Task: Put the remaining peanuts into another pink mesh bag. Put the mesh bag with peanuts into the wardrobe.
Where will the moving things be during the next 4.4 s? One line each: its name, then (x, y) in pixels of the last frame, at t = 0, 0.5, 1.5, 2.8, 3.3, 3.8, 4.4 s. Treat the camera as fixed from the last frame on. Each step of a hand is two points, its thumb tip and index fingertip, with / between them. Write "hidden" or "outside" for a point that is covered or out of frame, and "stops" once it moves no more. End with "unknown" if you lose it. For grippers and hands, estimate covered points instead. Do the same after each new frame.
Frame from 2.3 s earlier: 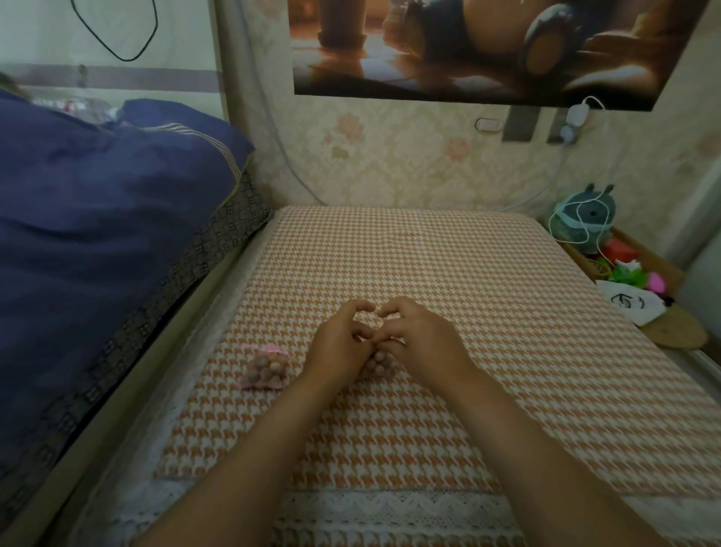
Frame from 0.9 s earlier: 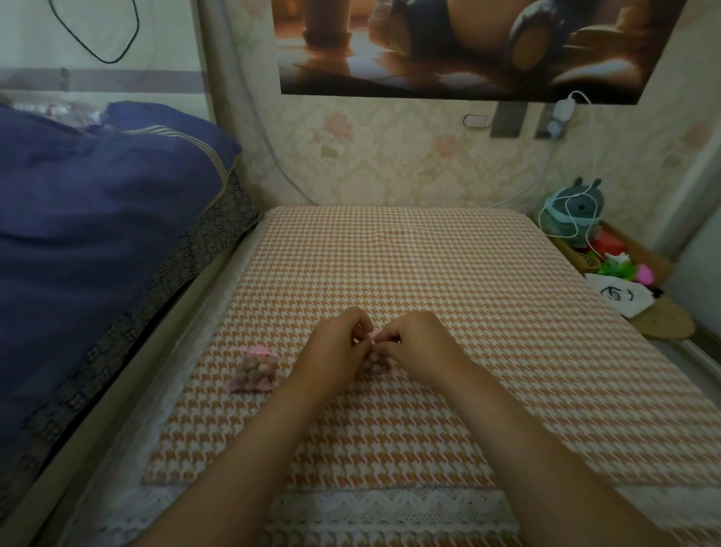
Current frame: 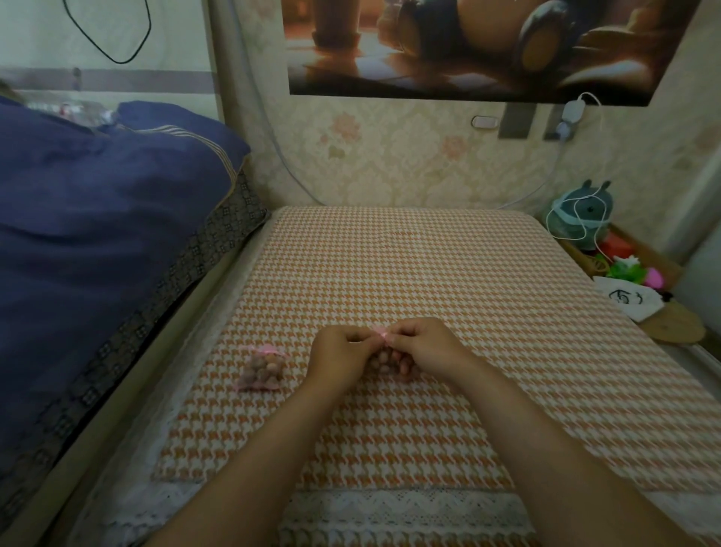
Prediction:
pink mesh bag of peanuts: (386, 358) (384, 353) (383, 353) (434, 362) (425, 321) (577, 246) hidden
pink mesh bag of peanuts: (261, 370) (261, 370) (261, 370) (392, 353) (395, 314) (538, 206) hidden
left hand: (382, 337)/(386, 340) (370, 344)/(370, 355) (363, 342)/(365, 344) (400, 377)/(402, 314) (399, 330)/(408, 301) (534, 231)/(547, 200) unknown
right hand: (386, 338)/(380, 349) (393, 335)/(390, 345) (396, 337)/(397, 344) (421, 379)/(421, 316) (416, 327)/(406, 300) (565, 237)/(556, 223) unknown

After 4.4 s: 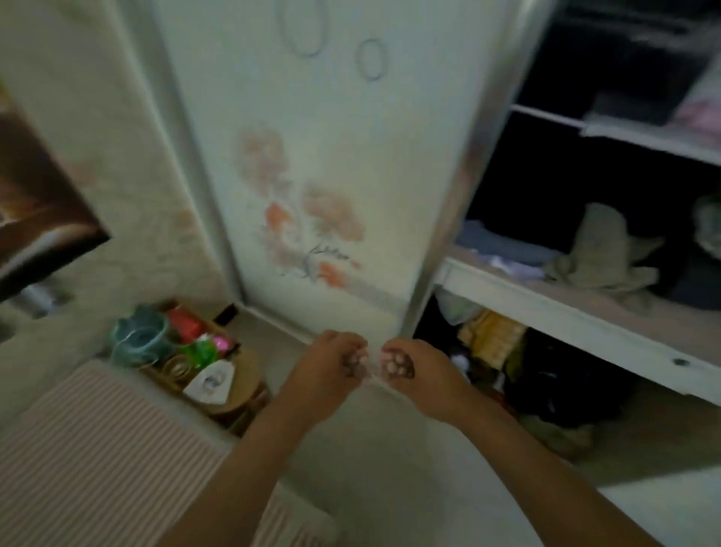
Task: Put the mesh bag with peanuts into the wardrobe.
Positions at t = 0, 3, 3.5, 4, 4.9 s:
pink mesh bag of peanuts: (394, 364) outside stops
pink mesh bag of peanuts: (357, 363) (687, 310) (698, 303) (711, 296) outside
left hand: (355, 382)/(368, 350) outside (708, 302)/(702, 304) outside outside

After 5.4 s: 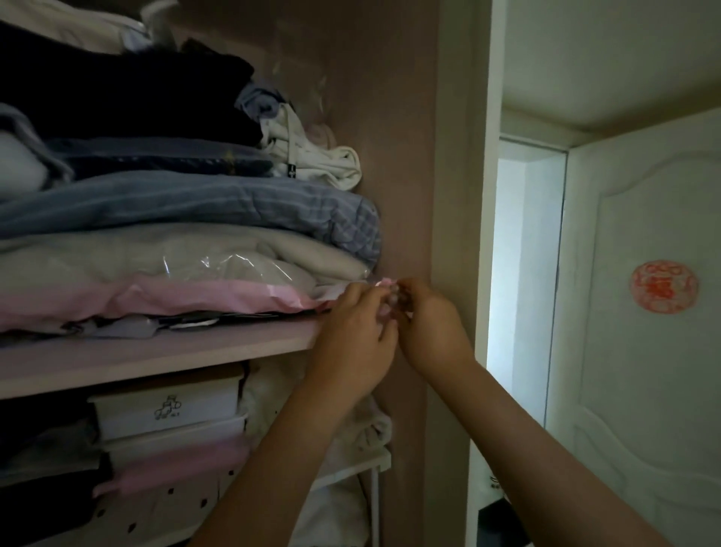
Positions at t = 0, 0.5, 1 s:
right hand: (392, 306)/(388, 289) (397, 328)/(394, 307) (395, 314)/(391, 290)

